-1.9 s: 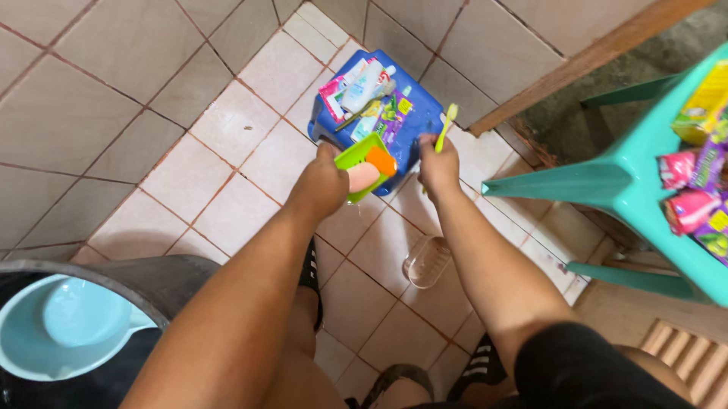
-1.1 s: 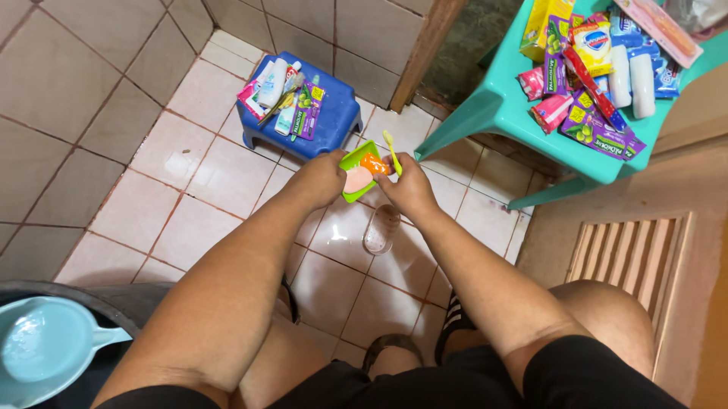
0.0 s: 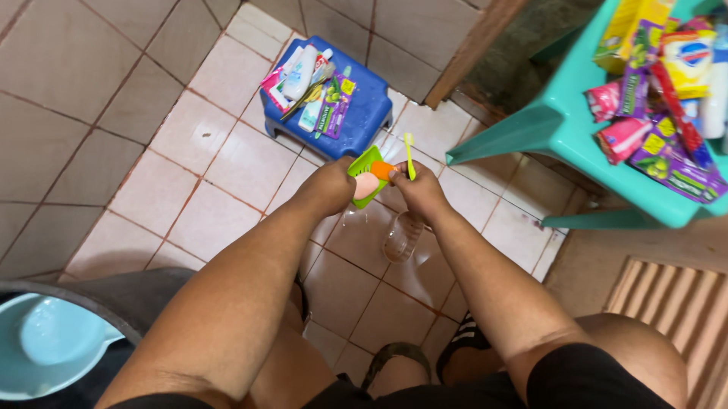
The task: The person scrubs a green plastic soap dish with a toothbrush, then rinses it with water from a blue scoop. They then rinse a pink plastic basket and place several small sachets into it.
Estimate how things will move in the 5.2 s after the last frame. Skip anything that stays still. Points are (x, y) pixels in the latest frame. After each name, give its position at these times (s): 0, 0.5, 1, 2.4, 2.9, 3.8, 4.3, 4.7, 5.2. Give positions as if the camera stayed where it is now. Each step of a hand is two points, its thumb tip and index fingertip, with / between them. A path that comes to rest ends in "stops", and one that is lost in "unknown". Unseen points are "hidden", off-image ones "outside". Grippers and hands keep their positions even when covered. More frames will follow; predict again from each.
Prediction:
green plastic soap dish: (367, 176) (352, 171) (344, 165) (339, 164) (340, 174) (331, 171) (331, 169) (373, 169) (440, 250)
yellow-green toothbrush: (411, 166) (406, 157) (398, 140) (361, 175) (358, 169) (379, 123) (400, 145) (446, 188) (462, 288)
orange soap bar: (382, 170) (378, 160) (375, 131) (371, 104) stops
pink soap bar: (365, 185) (346, 178) (336, 173) (334, 176) (339, 180) (357, 127) (362, 115) stops
left hand: (349, 176)/(355, 162) (332, 175)/(336, 164) (322, 173)/(326, 161) (320, 174)/(324, 160) (324, 176)/(326, 167) (309, 176)/(314, 164) (309, 168)/(314, 172) (361, 181)/(355, 170) (425, 250)/(434, 223)
right hand: (391, 173)/(392, 173) (393, 160)/(389, 158) (390, 131)/(381, 132) (346, 194)/(343, 163) (339, 194)/(338, 175) (360, 125)/(375, 126) (380, 146)/(391, 148) (452, 207)/(440, 194) (476, 307)/(483, 290)

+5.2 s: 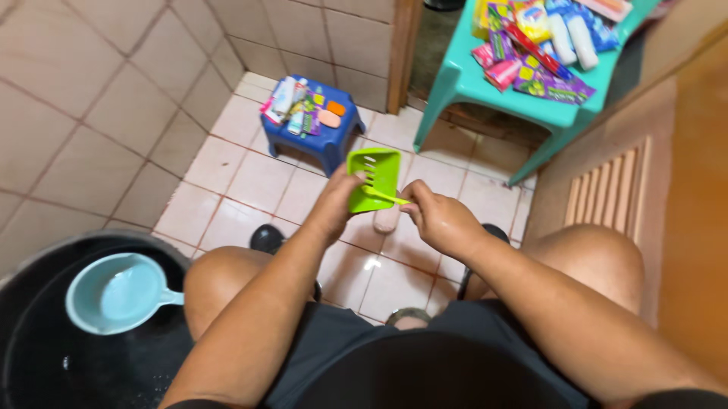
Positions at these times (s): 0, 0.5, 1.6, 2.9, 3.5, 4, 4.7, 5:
green plastic soap dish: (373, 178) (356, 177) (367, 188) (372, 185) (365, 183) (355, 185) (351, 172) (354, 177)
yellow-green toothbrush: (390, 198) (381, 201) (403, 169) (397, 169) (378, 182) (368, 188) (363, 189) (355, 190)
left hand: (358, 175)/(367, 162) (343, 156)/(350, 149) (351, 160)/(384, 180) (355, 158)/(391, 169) (326, 161)/(357, 154) (320, 162)/(364, 155) (317, 158)/(349, 148) (317, 157)/(361, 151)
right hand: (403, 208)/(408, 198) (409, 201)/(395, 186) (418, 175)/(415, 170) (407, 174)/(415, 173) (386, 194)/(394, 189) (379, 203)/(374, 192) (379, 205)/(379, 199) (383, 200)/(376, 192)

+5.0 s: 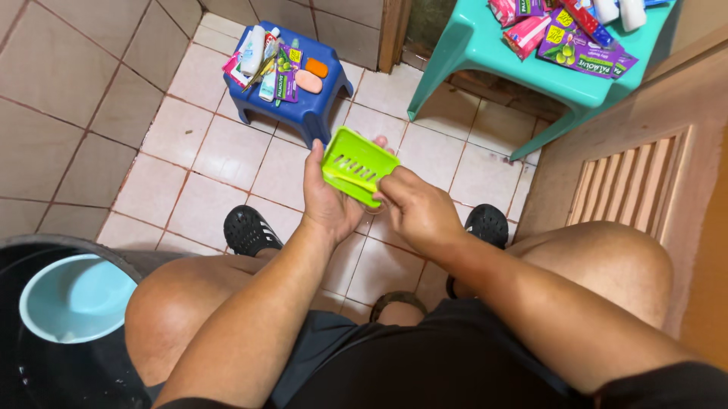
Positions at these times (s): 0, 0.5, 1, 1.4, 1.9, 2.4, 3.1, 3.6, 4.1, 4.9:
green plastic soap dish: (359, 166) (366, 171) (368, 186) (372, 191) (367, 188) (367, 191) (371, 192) (365, 190) (365, 180) (364, 182)
yellow-green toothbrush: (362, 183) (378, 170) (391, 156) (415, 160) (412, 163) (426, 161) (415, 167) (416, 176) (412, 164) (405, 148)
left hand: (314, 143)/(366, 134) (320, 138)/(361, 127) (345, 141)/(382, 151) (353, 145)/(395, 158) (351, 142)/(395, 150) (355, 144)/(391, 150) (366, 147)/(390, 146) (360, 144)/(384, 143) (362, 140)/(385, 135) (353, 137)/(389, 147)
right hand: (395, 195)/(387, 186) (396, 176)/(406, 170) (414, 155)/(414, 155) (425, 155)/(433, 150) (424, 165)/(430, 161) (441, 163)/(453, 158) (435, 173)/(446, 170) (433, 171)/(439, 166) (424, 164)/(435, 160) (422, 153)/(435, 150)

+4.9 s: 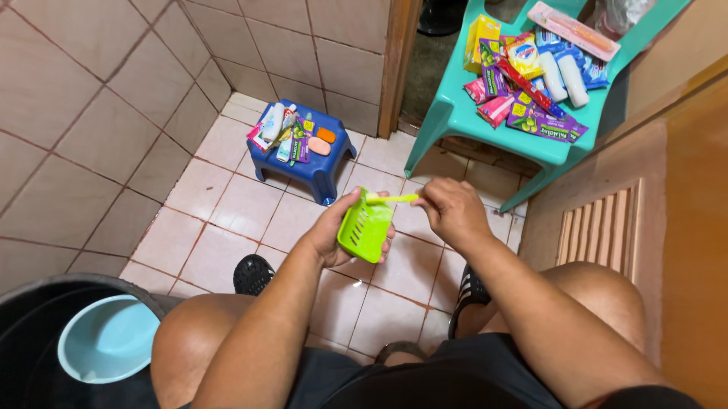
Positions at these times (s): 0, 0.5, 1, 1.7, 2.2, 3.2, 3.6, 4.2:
green plastic soap dish: (365, 226) (359, 225) (361, 223) (358, 213) (354, 213) (378, 201) stops
yellow-green toothbrush: (400, 198) (402, 226) (399, 231) (389, 238) (386, 233) (396, 215) (398, 205) (404, 206)
left hand: (357, 188)/(387, 198) (360, 208)/(372, 188) (359, 215)/(374, 188) (354, 188)/(367, 173) (350, 188)/(368, 176) (366, 197)/(376, 188) (359, 189)/(371, 184) (361, 192)/(372, 188)
right hand: (415, 202)/(426, 199) (419, 221)/(426, 216) (423, 227)/(419, 213) (398, 245)/(407, 244) (402, 245)/(407, 243) (412, 212)/(417, 210) (415, 206)/(420, 206) (412, 211)/(419, 210)

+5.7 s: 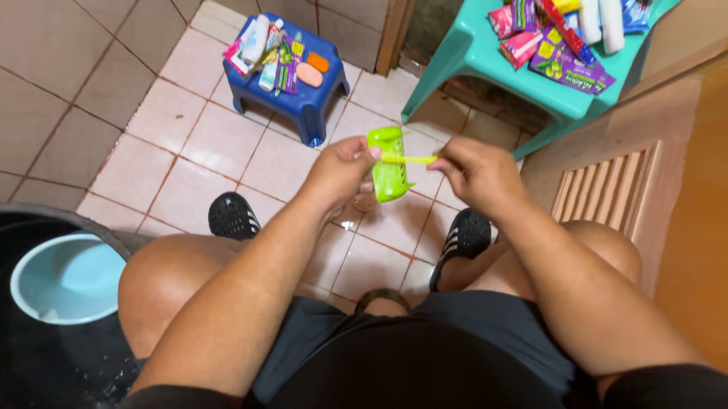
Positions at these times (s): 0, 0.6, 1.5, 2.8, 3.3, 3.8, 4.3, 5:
green plastic soap dish: (388, 165) (383, 155) (389, 157) (383, 161) (378, 163) (382, 168) (384, 163) (374, 160)
yellow-green toothbrush: (416, 160) (417, 164) (419, 152) (423, 148) (423, 154) (430, 149) (424, 147) (404, 174)
left hand: (378, 152)/(385, 149) (380, 149)/(377, 132) (390, 173)/(386, 151) (381, 159)/(370, 143) (374, 167)/(373, 149) (377, 161)/(368, 143) (360, 136)/(385, 131) (371, 131)/(395, 130)
right hand: (439, 176)/(433, 171) (435, 166)/(438, 168) (438, 155)/(443, 150) (443, 153)/(446, 151) (441, 159)/(446, 155) (446, 156)/(446, 157) (440, 163)/(440, 167) (426, 172)/(429, 170)

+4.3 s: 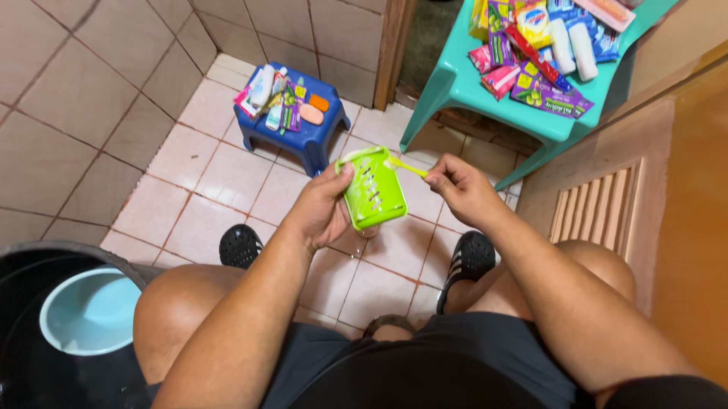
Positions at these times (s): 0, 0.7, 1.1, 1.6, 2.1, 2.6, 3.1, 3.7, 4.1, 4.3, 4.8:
green plastic soap dish: (373, 189) (365, 185) (358, 188) (365, 194) (359, 187) (348, 182) (341, 177) (339, 170) (337, 166) (341, 167) (358, 175)
yellow-green toothbrush: (414, 170) (395, 197) (387, 211) (387, 199) (392, 196) (392, 195) (381, 202) (384, 191) (399, 179) (406, 175) (399, 171)
left hand: (349, 165)/(373, 159) (360, 159)/(384, 157) (355, 164)/(358, 143) (348, 167)/(372, 157) (346, 153)/(365, 146) (321, 155)/(342, 152) (310, 145)/(329, 142) (312, 140)/(336, 131) (340, 152)/(345, 132) (344, 155)/(348, 140) (366, 164)/(365, 145)
right hand: (429, 185)/(431, 189) (415, 194)/(419, 193) (411, 203)/(409, 191) (400, 196)/(409, 193) (402, 206)/(408, 204) (403, 202)/(409, 199) (397, 199)/(399, 200) (397, 195)/(403, 196) (412, 185)/(414, 187) (416, 186)/(421, 189) (417, 187)/(424, 192)

